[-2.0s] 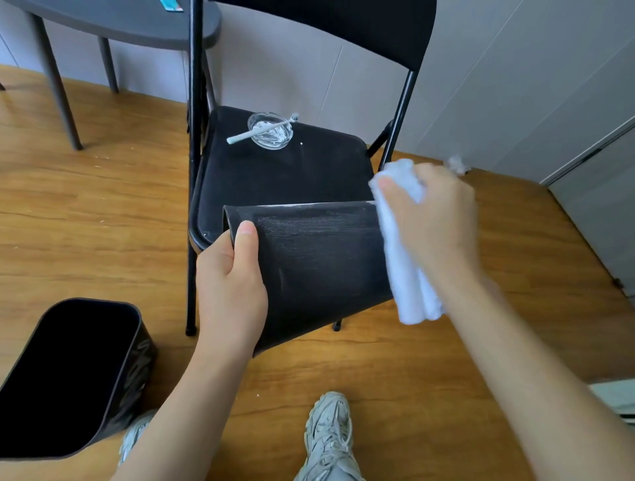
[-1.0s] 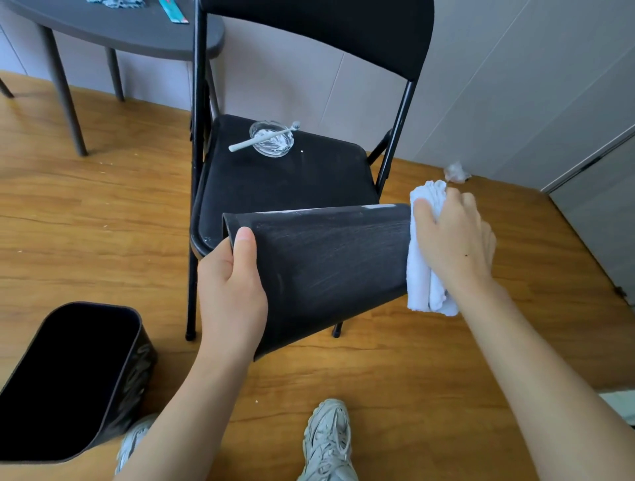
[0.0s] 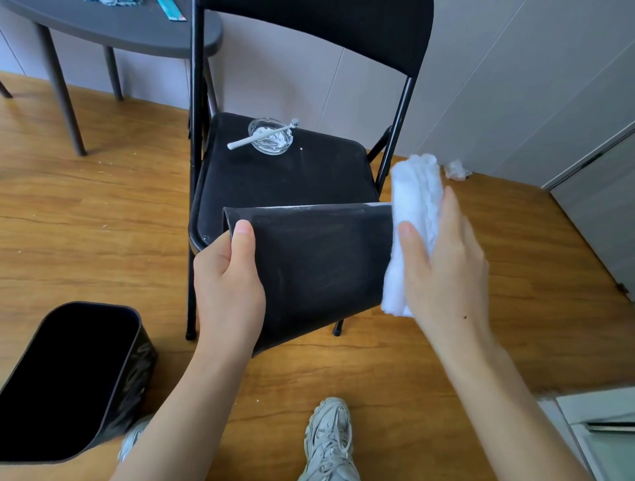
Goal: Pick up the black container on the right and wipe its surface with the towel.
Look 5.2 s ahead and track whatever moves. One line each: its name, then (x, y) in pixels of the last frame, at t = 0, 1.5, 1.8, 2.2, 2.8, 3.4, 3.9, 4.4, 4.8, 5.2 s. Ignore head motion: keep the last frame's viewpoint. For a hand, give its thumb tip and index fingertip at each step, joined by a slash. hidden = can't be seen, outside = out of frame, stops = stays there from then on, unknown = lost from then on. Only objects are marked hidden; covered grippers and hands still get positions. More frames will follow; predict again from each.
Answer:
black plastic bin: (319, 266) (328, 268) (331, 268) (331, 271) (337, 275) (341, 273) (356, 271) (336, 274) (325, 277) (329, 268)
folded white towel: (412, 233) (357, 274) (454, 282) (476, 260) (450, 270) (450, 292) (463, 295) (424, 292) (352, 290) (397, 275)
left hand: (237, 215)/(240, 268) (236, 215)/(249, 260) (239, 215)/(257, 247) (246, 226)/(250, 223) (248, 209)/(264, 222) (271, 255)/(289, 240) (296, 268)/(335, 253) (258, 254)/(289, 265) (254, 270)/(284, 289) (256, 271)/(285, 282)
right hand: (407, 218)/(449, 174) (358, 261)/(380, 219) (467, 268)/(489, 250) (488, 249)/(491, 231) (462, 252)/(453, 243) (459, 272)/(450, 282) (472, 280)/(475, 260) (426, 273)/(446, 257) (347, 275)/(363, 258) (396, 257)/(426, 231)

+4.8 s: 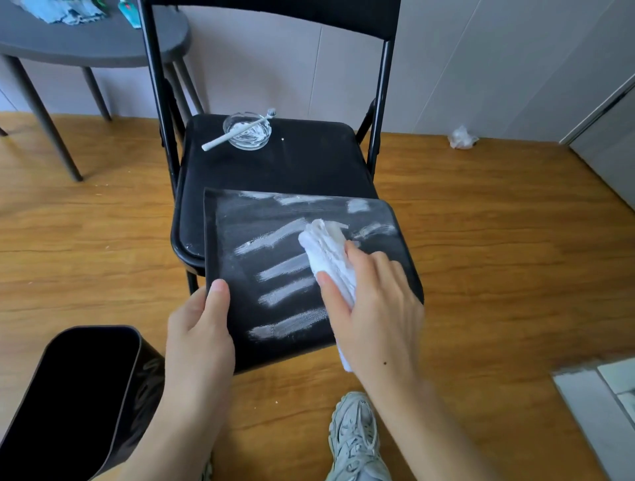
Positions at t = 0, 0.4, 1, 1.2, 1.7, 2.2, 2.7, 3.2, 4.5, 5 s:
black plastic bin: (303, 273) (308, 262) (305, 265) (304, 259) (304, 256) (301, 257) (300, 254) (302, 254) (305, 246) (305, 247)
folded white towel: (335, 283) (388, 260) (366, 207) (362, 253) (359, 201) (358, 254) (360, 222) (362, 193) (383, 189) (291, 273)
left hand: (222, 275)/(258, 292) (228, 276)/(260, 284) (235, 276)/(264, 286) (226, 268)/(254, 287) (228, 262)/(256, 276) (227, 270)/(252, 283) (224, 262)/(249, 282) (230, 262)/(254, 270) (231, 258)/(257, 262) (229, 264)/(256, 268)
right hand: (325, 268)/(345, 247) (383, 240)/(415, 206) (366, 186)/(394, 154) (357, 242)/(381, 206) (356, 178)/(378, 145) (353, 245)/(375, 209) (358, 213)/(377, 172) (361, 168)/(377, 142) (386, 172)/(404, 143) (280, 272)/(302, 230)

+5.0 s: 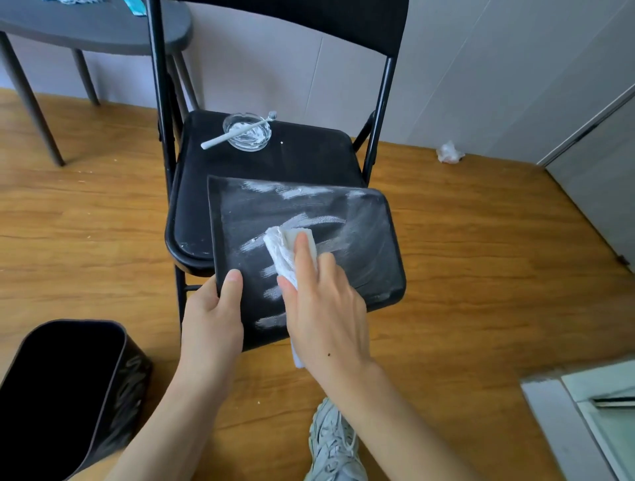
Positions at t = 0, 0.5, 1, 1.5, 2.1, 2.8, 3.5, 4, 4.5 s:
folded white towel: (293, 278) (362, 203) (339, 226) (341, 212) (310, 255) (338, 224) (270, 238) (253, 238) (243, 231)
left hand: (233, 266)/(259, 271) (241, 262)/(265, 263) (239, 261)/(264, 261) (239, 259)/(264, 263) (235, 262)/(260, 277) (242, 264)/(268, 271) (245, 265)/(266, 274) (244, 260)/(258, 276) (242, 262)/(253, 285)
right hand: (283, 277)/(306, 237) (351, 185)/(374, 174) (331, 210)/(342, 194) (325, 194)/(339, 155) (300, 242)/(307, 215) (330, 186)/(340, 162) (254, 207)/(262, 178) (233, 199)/(242, 176) (227, 201)/(233, 174)

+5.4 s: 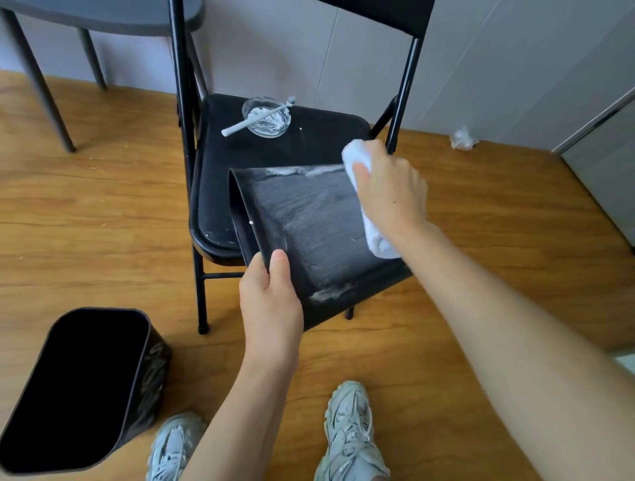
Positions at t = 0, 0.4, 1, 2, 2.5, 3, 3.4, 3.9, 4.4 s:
folded white towel: (365, 198) (257, 239) (404, 209) (415, 220) (358, 275) (378, 290) (352, 305) (383, 303) (344, 302)
left hand: (273, 247)/(297, 256) (275, 270)/(283, 287) (273, 248)/(290, 237) (273, 244)/(278, 232) (274, 247)/(297, 268) (278, 237)/(284, 243) (282, 243)/(301, 249) (276, 238)/(280, 248) (270, 244)/(298, 248)
right hand: (361, 157)/(369, 145) (238, 214)/(236, 178) (402, 168)/(414, 152) (414, 179)/(418, 158) (354, 241)/(364, 212) (384, 252)/(392, 225) (348, 272)/(352, 242) (382, 267)/(388, 243) (341, 278)/(341, 248)

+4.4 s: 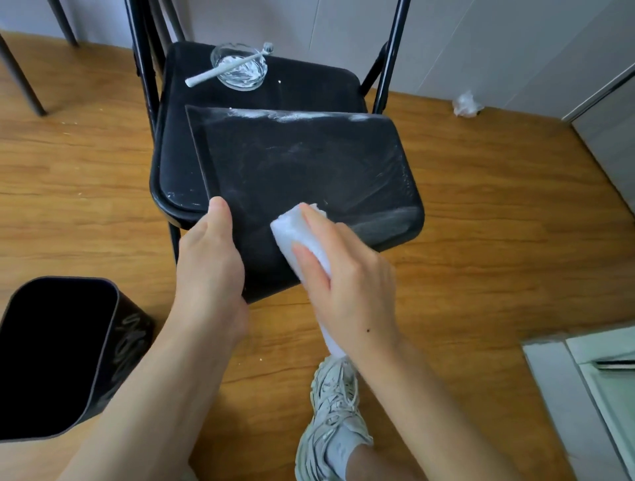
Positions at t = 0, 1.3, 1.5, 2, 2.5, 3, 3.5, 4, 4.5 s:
black plastic bin: (303, 190) (288, 193) (284, 195) (291, 199) (294, 200) (286, 200) (281, 200) (291, 201) (284, 202)
folded white towel: (308, 266) (267, 259) (379, 248) (265, 252) (285, 253) (310, 238) (384, 238) (202, 198) (363, 186)
left hand: (223, 200)/(258, 206) (206, 193)/(238, 203) (201, 190)/(222, 197) (204, 202)/(234, 213) (200, 209)/(230, 215) (205, 209)/(244, 213) (197, 208)/(241, 217) (205, 211)/(232, 242) (194, 205)/(227, 231)
right hand: (302, 238)/(305, 205) (261, 249)/(277, 216) (390, 208)/(409, 189) (251, 233)/(266, 207) (280, 219)/(289, 197) (303, 192)/(314, 182) (383, 189)/(395, 170) (192, 180)/(209, 156) (360, 130)/(371, 108)

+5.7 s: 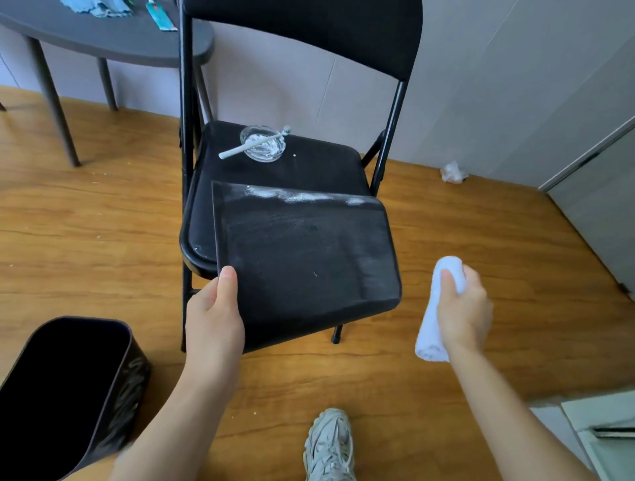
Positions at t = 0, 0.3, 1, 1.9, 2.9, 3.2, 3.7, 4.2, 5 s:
black plastic bin: (303, 260) (306, 263) (309, 306) (318, 301) (324, 294) (322, 297) (326, 298) (327, 293) (315, 289)
folded white towel: (439, 307) (407, 312) (410, 323) (279, 325) (259, 358) (252, 324) (407, 284) (289, 305) (451, 302)
left hand: (224, 262)/(257, 288) (226, 268)/(256, 279) (237, 240)/(260, 250) (238, 241)/(256, 243) (242, 236)/(255, 237) (241, 241)/(256, 245) (249, 241)/(256, 239) (246, 240)/(254, 239) (246, 221)/(284, 249)
right hand: (449, 270)/(456, 262) (418, 269)/(420, 260) (420, 278)/(420, 267) (268, 309)/(271, 288) (244, 344)/(254, 312) (241, 327)/(252, 297) (409, 243)/(422, 233) (281, 289)/(292, 268) (472, 257)/(486, 241)

